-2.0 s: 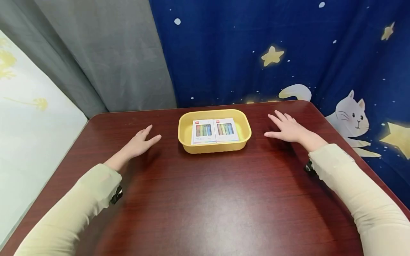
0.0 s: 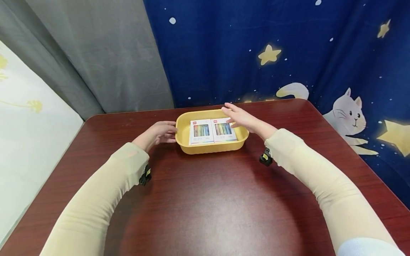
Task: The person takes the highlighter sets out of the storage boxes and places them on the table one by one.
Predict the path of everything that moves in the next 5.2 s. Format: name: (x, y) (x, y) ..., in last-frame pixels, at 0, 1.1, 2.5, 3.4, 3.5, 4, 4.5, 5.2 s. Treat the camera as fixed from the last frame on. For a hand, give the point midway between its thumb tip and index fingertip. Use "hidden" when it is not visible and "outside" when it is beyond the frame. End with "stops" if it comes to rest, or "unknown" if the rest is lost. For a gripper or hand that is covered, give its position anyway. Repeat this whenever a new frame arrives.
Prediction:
white highlighter set box: (201, 131) (201, 131) (194, 133) (194, 131) (194, 131) (193, 130) (194, 129) (197, 123)
right hand: (220, 106) (207, 114) (200, 120) (198, 123) (195, 125) (192, 131) (193, 127) (198, 120)

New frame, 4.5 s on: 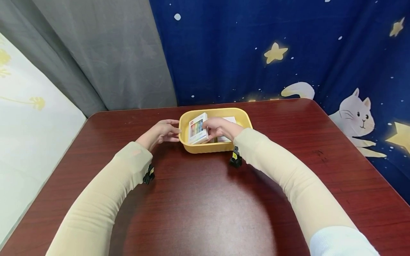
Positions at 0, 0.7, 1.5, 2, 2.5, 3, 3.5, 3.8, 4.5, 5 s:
white highlighter set box: (198, 128) (201, 122) (202, 136) (195, 160) (191, 175) (190, 178) (186, 182) stops
right hand: (197, 126) (201, 119) (204, 134) (197, 160) (192, 176) (190, 179) (197, 176) (198, 174) (200, 149) (197, 121)

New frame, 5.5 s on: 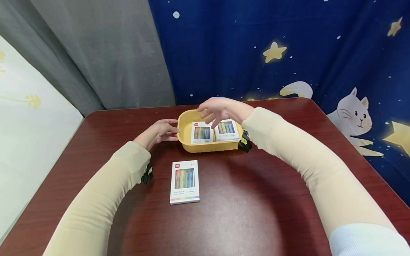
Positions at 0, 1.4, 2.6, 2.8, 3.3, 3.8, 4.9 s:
right hand: (194, 109) (197, 119) (195, 122) (195, 121) (197, 121) (194, 126) (196, 123)

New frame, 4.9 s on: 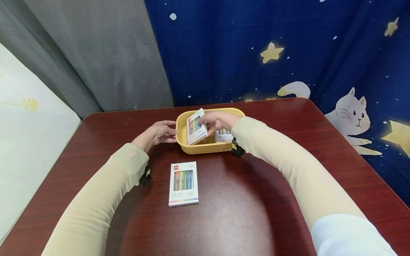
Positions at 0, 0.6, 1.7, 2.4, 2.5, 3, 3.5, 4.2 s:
white highlighter set box: (197, 127) (200, 121) (216, 148) (225, 175) (224, 176) (219, 180) (215, 181) (213, 181)
right hand: (194, 124) (200, 116) (216, 143) (225, 169) (224, 171) (220, 174) (219, 179) (221, 176)

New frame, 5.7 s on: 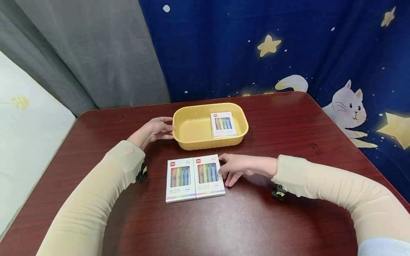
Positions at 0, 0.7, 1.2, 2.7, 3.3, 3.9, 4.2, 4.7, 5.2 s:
left hand: (170, 123) (170, 123) (169, 124) (170, 124) (170, 124) (170, 124) (170, 124) (169, 116) (186, 112)
right hand: (215, 167) (218, 146) (229, 114) (238, 113) stops

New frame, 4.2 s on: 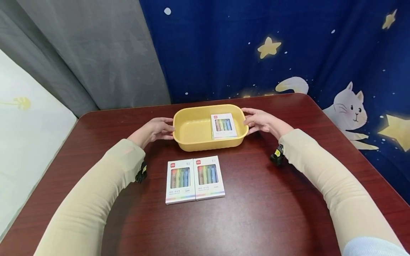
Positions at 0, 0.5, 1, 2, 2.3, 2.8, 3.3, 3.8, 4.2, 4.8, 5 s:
white highlighter set box: (224, 125) (224, 125) (224, 125) (224, 125) (224, 125) (224, 126) (227, 126) (227, 126) (229, 124) (227, 120) (226, 117)
left hand: (170, 124) (169, 116) (186, 113) (205, 119) (207, 121) (207, 121) (209, 122) (216, 125) (219, 125) (216, 119) (214, 115)

